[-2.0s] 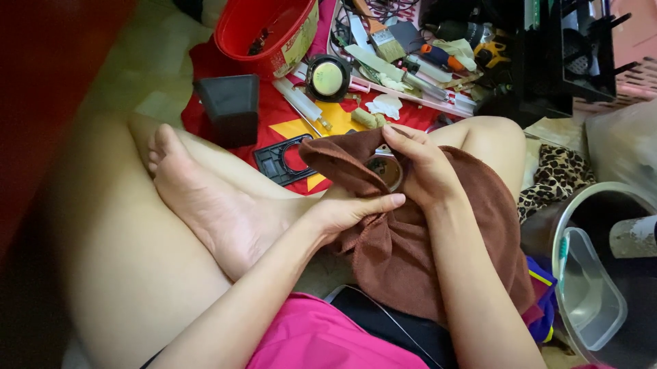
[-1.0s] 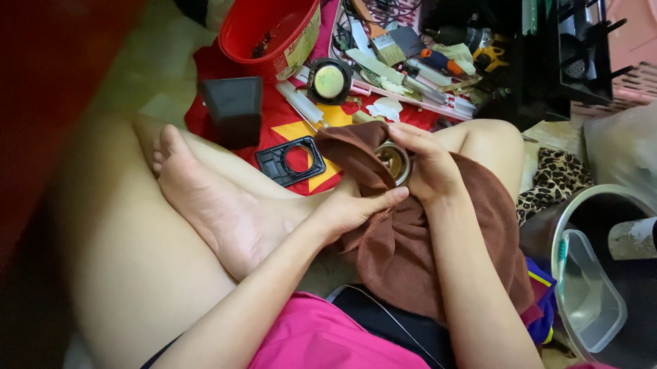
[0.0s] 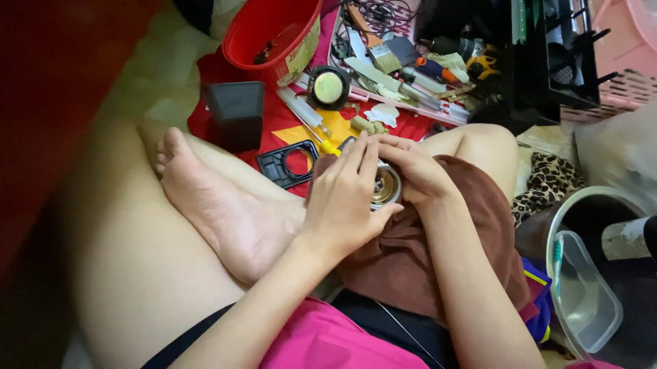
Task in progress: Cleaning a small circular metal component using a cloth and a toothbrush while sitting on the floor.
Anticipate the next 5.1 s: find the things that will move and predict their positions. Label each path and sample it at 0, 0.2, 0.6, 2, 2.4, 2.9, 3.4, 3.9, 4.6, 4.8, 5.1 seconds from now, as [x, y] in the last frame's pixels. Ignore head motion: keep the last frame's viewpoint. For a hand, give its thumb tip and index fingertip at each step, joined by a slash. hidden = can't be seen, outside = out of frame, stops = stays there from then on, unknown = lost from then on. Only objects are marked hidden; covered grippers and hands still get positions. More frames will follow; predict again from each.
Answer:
small round metal component: [382, 186] [386, 187] [347, 160] [372, 185] [335, 148] [309, 133] [311, 133] [303, 124] [301, 128] [304, 131] [295, 166]
brown cloth: [419, 244] [415, 244] [416, 232] [417, 248] [403, 252] [409, 247] [412, 246] [410, 242] [434, 231] [437, 230] [426, 219]
left hand: [396, 211]/[374, 138] [393, 208]/[370, 153] [375, 164]/[347, 155] [357, 176]/[365, 169] [310, 142]/[327, 138] [288, 117]/[304, 117] [290, 119]/[305, 117] [280, 110]/[296, 109] [281, 113]/[293, 117] [285, 112]/[283, 123] [287, 120]/[323, 131]
right hand: [371, 143]/[364, 142] [371, 144]/[362, 144] [382, 131]/[376, 127] [502, 197]/[500, 195] [388, 211]/[388, 178] [333, 199]/[323, 201] [338, 217]/[333, 207] [350, 229]/[344, 154] [333, 189]/[346, 187] [337, 197]/[341, 196] [391, 151]/[379, 145]

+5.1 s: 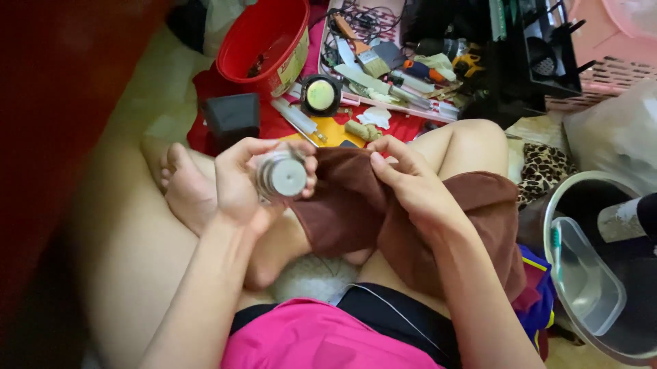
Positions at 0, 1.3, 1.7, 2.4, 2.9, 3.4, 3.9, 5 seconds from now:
small round metal component: [283, 174] [296, 242] [294, 245] [272, 231] [351, 183] [335, 195] [360, 192] [378, 186]
brown cloth: [411, 217] [448, 252] [448, 253] [404, 242] [385, 247] stops
left hand: [273, 131]/[308, 140] [324, 193]/[327, 230] [341, 227]/[335, 224] [322, 222]/[290, 234] [350, 152]/[353, 160] [325, 162]/[322, 178] [336, 173]/[339, 181] [347, 184]/[346, 185]
right hand: [375, 155]/[364, 150] [607, 252]/[581, 230] [356, 200]/[353, 181] [424, 212]/[469, 182] [402, 160]/[379, 168] [341, 182]/[329, 187] [373, 163]/[363, 195] [388, 161]/[377, 190]

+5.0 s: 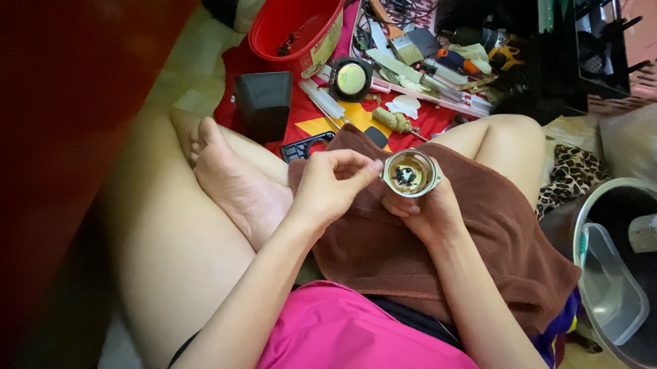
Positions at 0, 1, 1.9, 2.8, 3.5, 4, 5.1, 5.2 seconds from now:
small round metal component: [410, 173] [403, 168] [381, 163] [372, 169] [363, 169] [368, 172] [397, 146] [425, 140]
left hand: [378, 169]/[378, 170] [416, 191]/[393, 133] [398, 184]/[375, 147] [395, 183]/[369, 153] [369, 159]/[365, 158] [354, 140]/[380, 175] [389, 121]/[404, 147] [418, 118]/[428, 143]
right hand: [422, 148]/[409, 177] [418, 153]/[398, 166] [415, 142]/[368, 166] [396, 148]/[370, 182] [405, 151]/[400, 155] [392, 156]/[388, 163] [463, 138]/[459, 145] [503, 141]/[478, 179]

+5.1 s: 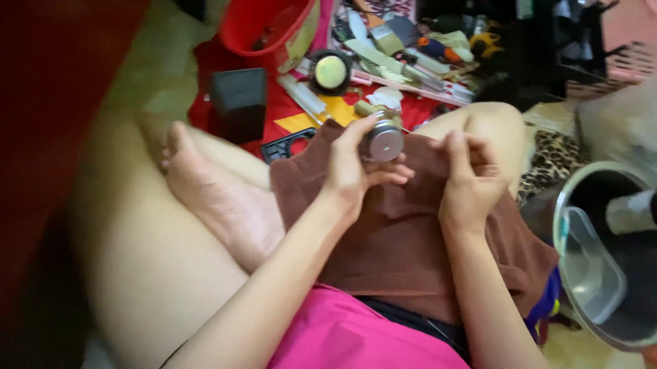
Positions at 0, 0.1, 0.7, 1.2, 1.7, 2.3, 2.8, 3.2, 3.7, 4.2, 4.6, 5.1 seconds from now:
small round metal component: [383, 139] [411, 132] [471, 187] [472, 191] [473, 189] [468, 188] [455, 185] [452, 163] [439, 172] stops
teal and white toothbrush: [564, 229] [564, 229] [582, 247] [642, 239] outside outside [590, 150] [514, 136] [501, 162] [496, 159] [495, 146] [493, 140]
left hand: [374, 113]/[390, 139] [404, 110]/[414, 135] [478, 200]/[479, 163] [478, 202]/[478, 165] [478, 202]/[479, 164] [475, 203]/[475, 162] [471, 204]/[442, 144] [469, 180]/[426, 125] [449, 195]/[415, 130] [442, 201]/[425, 138] [450, 203]/[425, 140] [450, 204]/[424, 141]
right hand: [450, 129]/[445, 137] [489, 132]/[464, 171] [585, 257]/[593, 257] [637, 241]/[639, 249] outside outside outside [598, 93]/[564, 111] [558, 99]/[523, 114] [555, 97]/[522, 112] [559, 98]/[526, 106] [560, 98]/[527, 103]

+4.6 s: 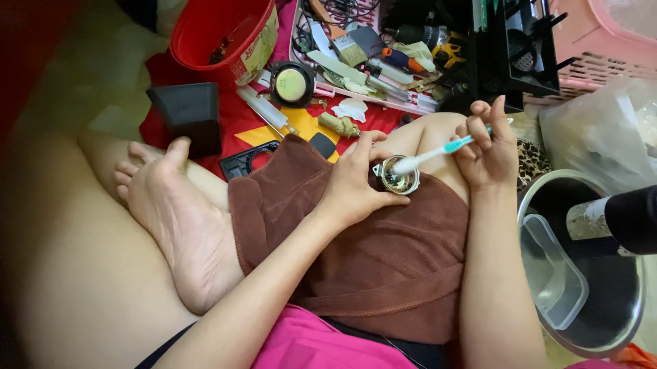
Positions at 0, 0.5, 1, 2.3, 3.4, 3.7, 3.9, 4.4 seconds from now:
small round metal component: [398, 175] [398, 175] [397, 176] [398, 173] [381, 158] [391, 166] [420, 207] [402, 202]
teal and white toothbrush: [451, 147] [449, 141] [448, 142] [452, 154] [457, 140] [466, 136] [475, 134] [473, 135]
left hand: [411, 203]/[386, 142] [411, 204]/[385, 143] [410, 204]/[386, 143] [412, 203]/[386, 144] [400, 185]/[379, 135] [412, 197]/[394, 133] [428, 234]/[429, 174] [418, 224]/[401, 162]
right hand: [508, 101]/[479, 108] [509, 100]/[479, 105] [507, 99]/[478, 108] [508, 100]/[476, 109] [515, 99]/[487, 106] [530, 100]/[502, 101] [533, 97]/[513, 105] [528, 104]/[508, 102]

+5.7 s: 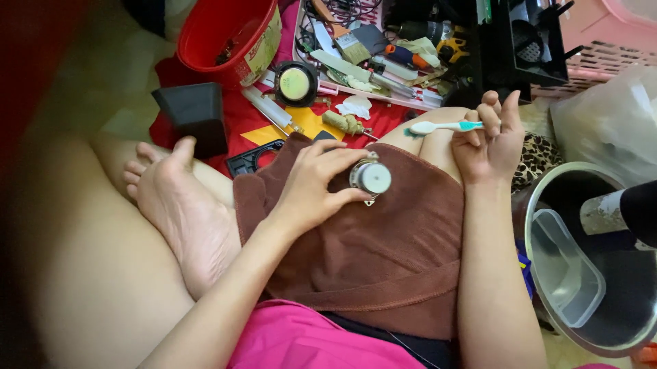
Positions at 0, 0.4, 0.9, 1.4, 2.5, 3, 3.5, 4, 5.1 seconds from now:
teal and white toothbrush: [464, 126] [444, 107] [442, 152] [432, 145] [438, 114] [435, 128] [434, 124] [429, 137] [422, 126]
left hand: [373, 201]/[370, 153] [366, 221]/[362, 158] [365, 212]/[363, 156] [368, 211]/[365, 157] [377, 217]/[371, 151] [376, 209]/[367, 154] [390, 212]/[368, 153] [389, 197]/[367, 148] [392, 210]/[366, 164]
right hand: [523, 96]/[498, 95] [515, 87]/[483, 90] [503, 89]/[468, 114] [494, 89]/[457, 108] [506, 92]/[470, 88] [501, 94]/[468, 105] [486, 93]/[460, 100] [485, 97]/[460, 97] [479, 89]/[452, 101]

